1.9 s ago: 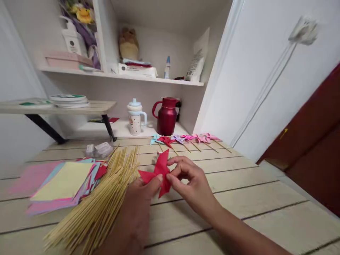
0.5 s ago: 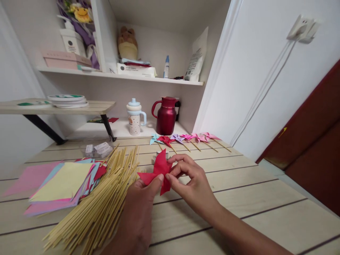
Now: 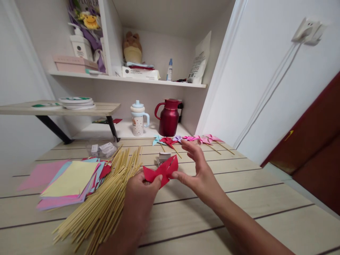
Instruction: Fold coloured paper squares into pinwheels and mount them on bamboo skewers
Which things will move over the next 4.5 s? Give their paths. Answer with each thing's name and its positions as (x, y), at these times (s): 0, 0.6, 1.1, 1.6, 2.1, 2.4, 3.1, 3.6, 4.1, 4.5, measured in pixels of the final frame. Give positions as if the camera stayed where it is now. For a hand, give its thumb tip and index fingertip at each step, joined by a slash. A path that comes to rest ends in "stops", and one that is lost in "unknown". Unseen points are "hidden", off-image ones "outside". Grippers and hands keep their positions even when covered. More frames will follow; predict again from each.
red paper pinwheel: (163, 171) (165, 181) (168, 175) (174, 166) (168, 172) (167, 174) (160, 172) (152, 166) stops
left hand: (163, 175)/(160, 178) (165, 180)/(169, 181) (168, 177)/(167, 169) (169, 173)/(155, 159) (173, 175)/(169, 172) (169, 176)/(166, 175) (164, 172)/(162, 173) (148, 168)/(149, 165) (150, 168)/(149, 167) (151, 168)/(149, 171)
right hand: (174, 172)/(182, 142) (174, 177)/(170, 180) (177, 176)/(175, 179) (181, 166)/(184, 168) (175, 174)/(176, 175) (173, 176)/(177, 177) (181, 156)/(174, 154) (173, 176)/(172, 166) (173, 171)/(176, 164) (168, 174)/(166, 174)

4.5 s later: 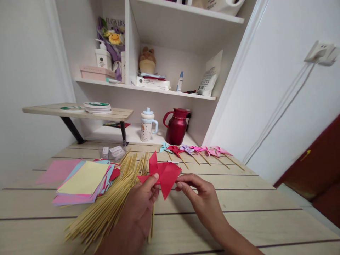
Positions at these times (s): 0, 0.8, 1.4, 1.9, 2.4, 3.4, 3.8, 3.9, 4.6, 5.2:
red paper pinwheel: (162, 174) (163, 176) (166, 179) (167, 178) (165, 177) (174, 193) (169, 191) (169, 191) (173, 190) (173, 188)
left hand: (161, 175)/(159, 177) (167, 176)/(167, 181) (170, 180)/(169, 182) (171, 179)/(169, 182) (171, 180)/(170, 184) (174, 190)/(171, 192) (170, 186)/(168, 185) (170, 186)/(168, 186) (176, 186)/(174, 189) (175, 185)/(172, 184)
right hand: (178, 183)/(175, 182) (179, 187)/(170, 181) (176, 188)/(170, 179) (173, 190)/(170, 187) (175, 188)/(172, 184) (186, 195)/(179, 198) (184, 194)/(177, 191) (183, 196)/(176, 193) (179, 196)/(177, 196) (179, 198)/(174, 201)

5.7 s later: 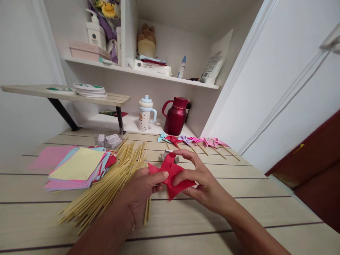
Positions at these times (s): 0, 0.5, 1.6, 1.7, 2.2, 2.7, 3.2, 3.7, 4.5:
red paper pinwheel: (171, 175) (170, 175) (169, 174) (171, 176) (169, 176) (168, 175) (170, 174) (169, 172) (165, 166)
left hand: (171, 172)/(169, 172) (171, 172)/(169, 171) (172, 172)/(168, 172) (173, 174)/(168, 175) (172, 174)/(168, 173) (170, 173)/(166, 173) (172, 175)/(171, 177) (175, 172)/(173, 171) (161, 167)/(162, 167)
right hand: (179, 186)/(174, 188) (182, 182)/(172, 189) (180, 185)/(168, 185) (179, 186)/(168, 192) (178, 184)/(173, 185) (180, 178)/(178, 177) (178, 174)/(178, 178) (176, 178)/(176, 178) (179, 173)/(178, 172)

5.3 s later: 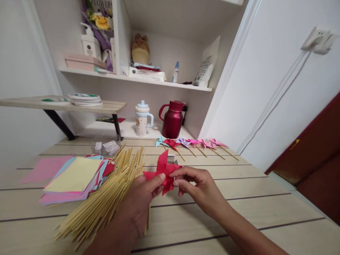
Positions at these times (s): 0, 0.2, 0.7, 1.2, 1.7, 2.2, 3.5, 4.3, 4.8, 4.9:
left hand: (168, 174)/(168, 177) (167, 174)/(167, 177) (167, 173)/(165, 175) (168, 175)/(164, 176) (165, 174)/(162, 175) (162, 175)/(161, 177) (167, 175)/(168, 176) stops
right hand: (173, 182)/(169, 180) (173, 182)/(169, 182) (173, 182)/(168, 183) (175, 181)/(170, 182) (179, 176)/(170, 177) (176, 179)/(171, 177) (174, 179)/(175, 184) (174, 177)/(179, 183) stops

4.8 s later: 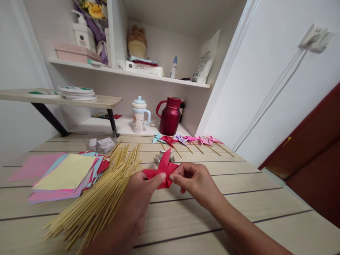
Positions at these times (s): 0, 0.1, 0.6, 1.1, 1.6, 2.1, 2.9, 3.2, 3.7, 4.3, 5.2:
red paper pinwheel: (165, 171) (165, 171) (161, 171) (163, 172) (165, 173) (165, 174) (168, 167) (175, 160) (173, 160) (170, 164) (163, 164)
left hand: (168, 172)/(165, 174) (168, 173)/(165, 175) (164, 171)/(163, 174) (166, 171)/(163, 176) (169, 174)/(166, 177) (167, 175)/(165, 181) (164, 163)/(165, 164) (153, 154)/(158, 156) (170, 160)/(169, 161) (173, 165)/(173, 164) (165, 166)/(164, 167)
right hand: (169, 175)/(175, 182) (169, 175)/(174, 182) (176, 167)/(174, 153) (170, 179)/(171, 176) (171, 178)/(174, 181) (170, 175)/(173, 179) (172, 171)/(175, 172) (178, 162)/(176, 164) (178, 164)/(182, 169) (174, 169)/(176, 172) (172, 174)/(169, 161)

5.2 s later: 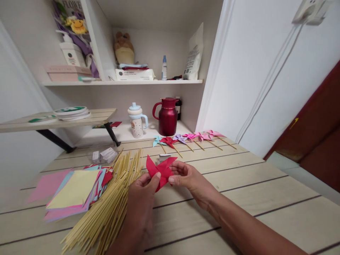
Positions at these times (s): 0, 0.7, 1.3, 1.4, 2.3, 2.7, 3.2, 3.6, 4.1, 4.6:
red paper pinwheel: (161, 171) (165, 175) (170, 167) (170, 167) (165, 170) (164, 171) (161, 171) (160, 172) (161, 173) (163, 174)
right hand: (169, 181)/(167, 167) (166, 178)/(167, 177) (173, 167)/(174, 169) (173, 167)/(174, 168) (169, 172)/(169, 173) (168, 174)/(169, 176) (168, 172)/(167, 174) (166, 174)/(164, 173) (165, 175)/(165, 178) (166, 174)/(166, 174)

